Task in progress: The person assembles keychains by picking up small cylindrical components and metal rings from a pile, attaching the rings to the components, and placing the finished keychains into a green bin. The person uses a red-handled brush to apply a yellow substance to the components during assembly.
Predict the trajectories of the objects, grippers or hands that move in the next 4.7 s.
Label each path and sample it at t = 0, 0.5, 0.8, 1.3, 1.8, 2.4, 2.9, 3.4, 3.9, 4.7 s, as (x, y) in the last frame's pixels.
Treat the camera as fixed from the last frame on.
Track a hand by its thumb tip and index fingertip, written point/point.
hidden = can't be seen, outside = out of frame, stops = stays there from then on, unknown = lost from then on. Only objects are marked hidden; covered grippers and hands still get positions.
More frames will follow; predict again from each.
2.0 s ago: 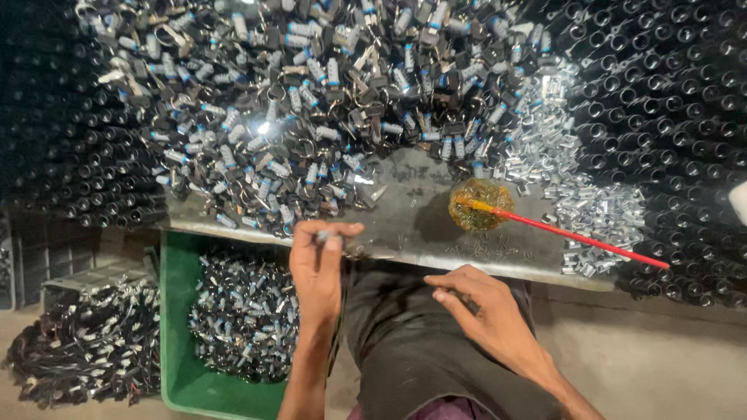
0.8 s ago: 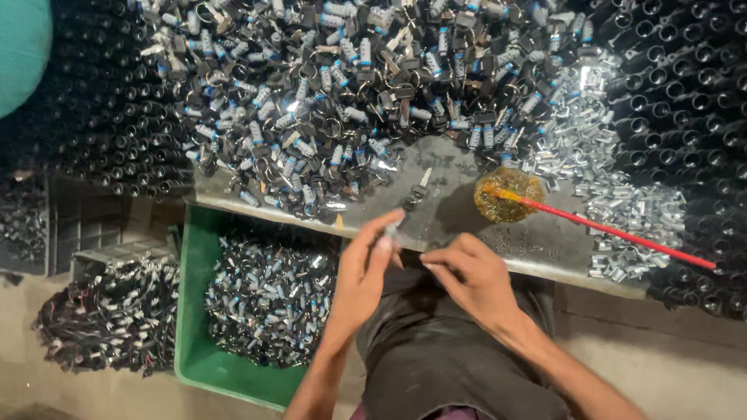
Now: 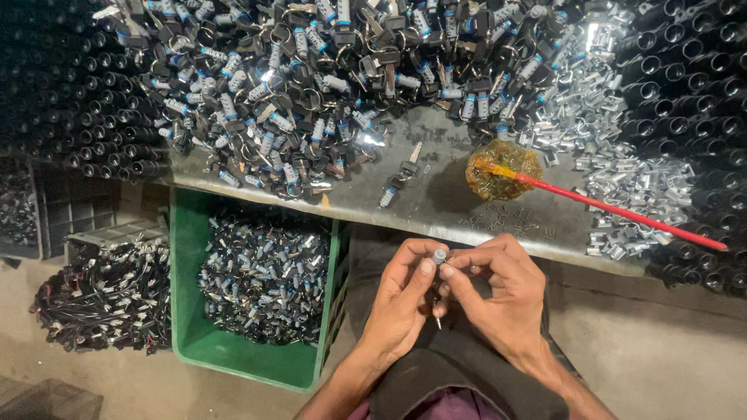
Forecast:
red-handled brush: (600, 205) (600, 205) (638, 213) (637, 208) (600, 203) stops
gray and blue lock cylinder with keys: (439, 262) (441, 249) (460, 213) (458, 211) hidden hidden hidden hidden hidden hidden
gray and blue lock cylinder with keys: (396, 187) (396, 187) (396, 187) (396, 187) (396, 187) (416, 224) (426, 229) (414, 228) (437, 228) (444, 267)
left hand: (428, 263)/(438, 255) (432, 260)/(436, 241) (446, 216)/(456, 207) (440, 209)/(457, 202) (381, 227)/(364, 210) (412, 216)/(428, 221) (448, 233)/(446, 229) (434, 229)/(433, 227) (443, 229)/(434, 228) (439, 264)/(449, 265)
right hand: (450, 272)/(454, 261) (563, 217)/(592, 190) (605, 200)/(610, 194) (608, 197)/(603, 188) (488, 232)/(488, 208) (450, 245)/(448, 230) (465, 239)/(469, 228) (453, 239)/(457, 227) (462, 250)/(465, 239) (445, 274)/(455, 262)

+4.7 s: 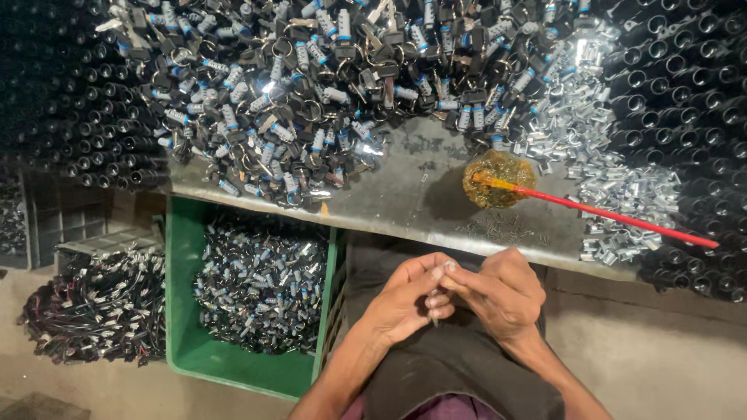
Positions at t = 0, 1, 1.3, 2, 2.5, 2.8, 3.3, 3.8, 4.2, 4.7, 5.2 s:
red-handled brush: (595, 211) (595, 211) (595, 211) (595, 211) (595, 211) (595, 211) (616, 232) (596, 230) (588, 212) stops
gray and blue lock cylinder with keys: (444, 274) (389, 219) (382, 230) (436, 259) (444, 264) (444, 270) (448, 214) (455, 218) (358, 230) (406, 253) (429, 261)
left hand: (438, 271)/(447, 272) (394, 220)/(403, 206) (386, 238)/(393, 225) (423, 257)/(435, 254) (429, 261)/(442, 261) (430, 265)/(445, 262) (433, 215)/(446, 210) (440, 219)/(455, 213) (349, 235)/(360, 224) (402, 262)/(407, 247) (422, 268)/(430, 258)
right hand: (444, 281)/(454, 269) (443, 257)/(443, 230) (439, 256)/(440, 223) (448, 269)/(453, 264) (453, 271)/(462, 266) (456, 280)/(470, 252) (594, 223)/(591, 223) (594, 225)/(591, 217) (467, 272)/(467, 248) (439, 269)/(441, 258) (438, 271)/(440, 265)

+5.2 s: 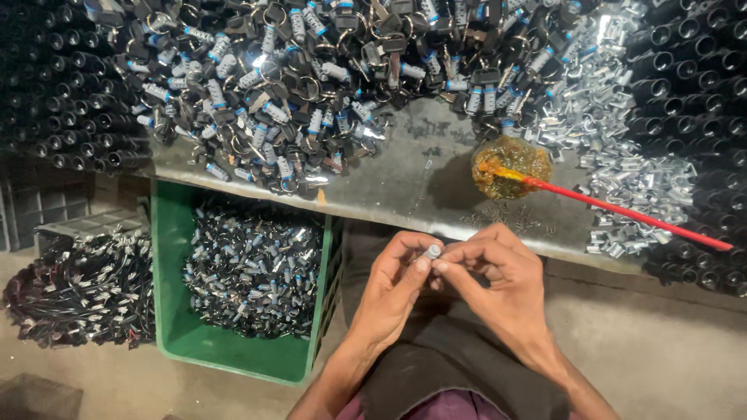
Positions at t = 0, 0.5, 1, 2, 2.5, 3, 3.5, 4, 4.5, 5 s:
red-handled brush: (607, 208) (607, 208) (609, 220) (599, 225) (599, 225) (599, 225) (599, 225) (599, 225) (599, 225) (625, 228)
gray and blue lock cylinder with keys: (433, 253) (447, 250) (461, 197) hidden hidden hidden hidden hidden hidden hidden
gray and blue lock cylinder with keys: hidden hidden hidden hidden (303, 211) (399, 246) (421, 249) (428, 273) (440, 265) (444, 234)
left hand: (425, 261)/(433, 250) (432, 261)/(441, 243) (445, 196)/(458, 192) (366, 120)/(371, 107) (278, 212)/(312, 208) (397, 225)/(408, 252) (418, 258)/(425, 241) (420, 278)/(433, 261) (429, 273)/(444, 257) (435, 249)/(437, 231)
right hand: (443, 265)/(444, 258) (536, 230)/(565, 191) (606, 214)/(605, 209) (426, 238)/(426, 223) (468, 255)/(475, 251) (441, 265)/(446, 259) (434, 263)/(441, 254) (440, 283)/(445, 270) (451, 276)/(459, 265) (606, 213)/(608, 205)

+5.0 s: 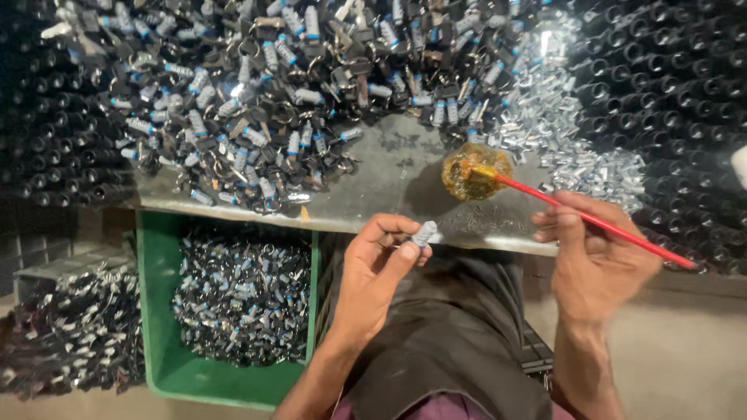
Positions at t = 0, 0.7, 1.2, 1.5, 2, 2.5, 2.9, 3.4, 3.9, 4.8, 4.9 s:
red-handled brush: (581, 216) (590, 205) (561, 205) (561, 205) (561, 205) (561, 205) (561, 205) (561, 205) (561, 205) (587, 214) (579, 211)
gray and blue lock cylinder with keys: (421, 237) (439, 208) hidden hidden hidden hidden hidden hidden hidden hidden hidden
gray and blue lock cylinder with keys: hidden hidden hidden hidden (296, 181) (408, 259) (415, 242) (419, 245) (431, 251) (440, 200) (440, 201)
gray and blue lock cylinder with keys: hidden hidden hidden hidden (343, 171) (358, 167) stops
left hand: (414, 251)/(415, 234) (422, 212)/(437, 206) (242, 287)/(232, 289) (335, 175)/(333, 168) (302, 185)/(311, 174) (425, 265)/(424, 267) (420, 248)/(418, 260) (417, 249)/(423, 239) (427, 257)/(435, 249) (423, 199)/(437, 195) (425, 201)/(439, 198)
right hand: (565, 204)/(566, 196) (579, 198)/(573, 192) (465, 242)/(464, 220) (451, 221)/(455, 204) (420, 249)/(419, 238) (439, 273)/(443, 266) (437, 268)/(435, 261) (435, 253)/(441, 247) (441, 260)/(449, 253) (585, 205)/(577, 203) (580, 205)/(573, 201)

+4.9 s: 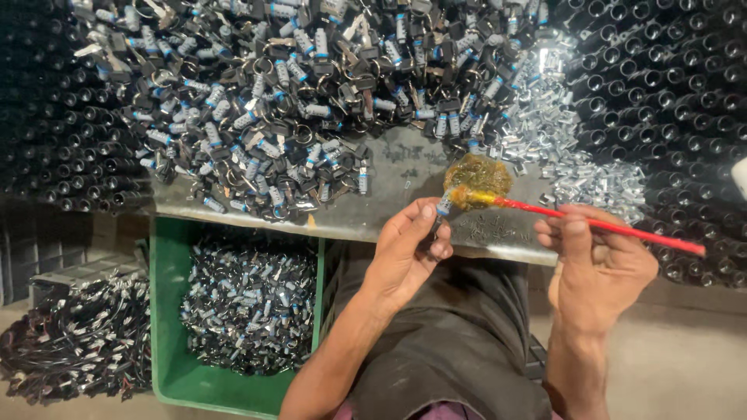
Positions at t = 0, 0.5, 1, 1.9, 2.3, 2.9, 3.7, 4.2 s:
red-handled brush: (578, 220) (473, 251) (521, 251) (582, 174) stops
gray and blue lock cylinder with keys: (363, 178) (363, 178) (363, 178) (365, 190) (359, 233) (412, 280) (396, 273) (419, 271)
left hand: (427, 210)/(441, 207) (284, 297)/(281, 283) (371, 182)/(345, 172) (363, 200)/(352, 192) (340, 197)/(355, 207) (404, 257)/(432, 268) (391, 255)/(412, 252) (415, 278)/(422, 264)
right hand: (578, 214)/(572, 211) (437, 263)/(435, 233) (509, 243)/(514, 242) (441, 264)/(438, 230) (423, 256)/(416, 231) (462, 265)/(465, 261) (430, 283)/(438, 275) (429, 281)/(434, 275)

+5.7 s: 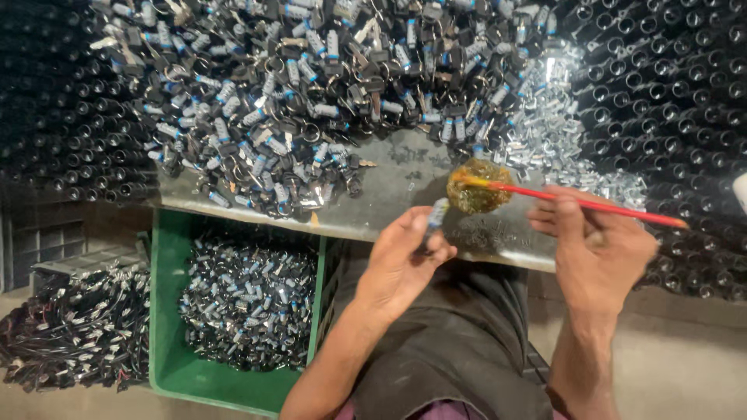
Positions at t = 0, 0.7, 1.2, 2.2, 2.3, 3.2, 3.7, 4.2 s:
red-handled brush: (573, 201) (564, 215) (564, 215) (564, 215) (564, 215) (614, 216) (577, 194) (566, 194)
gray and blue lock cylinder with keys: hidden hidden hidden (429, 264) (430, 263) (451, 217) (443, 222) hidden
left hand: (415, 227)/(432, 218) (324, 189)/(311, 171) (342, 155)/(348, 147) (421, 270)/(430, 259) (422, 272)/(431, 261) (437, 220)/(447, 211) (422, 227)/(440, 220) (290, 278)/(293, 264)
right hand: (566, 203)/(557, 194) (427, 252)/(436, 222) (437, 260)/(436, 249) (439, 274)/(446, 267) (441, 274)/(447, 266) (592, 202)/(594, 196) (575, 196)/(561, 189) (486, 236)/(487, 218)

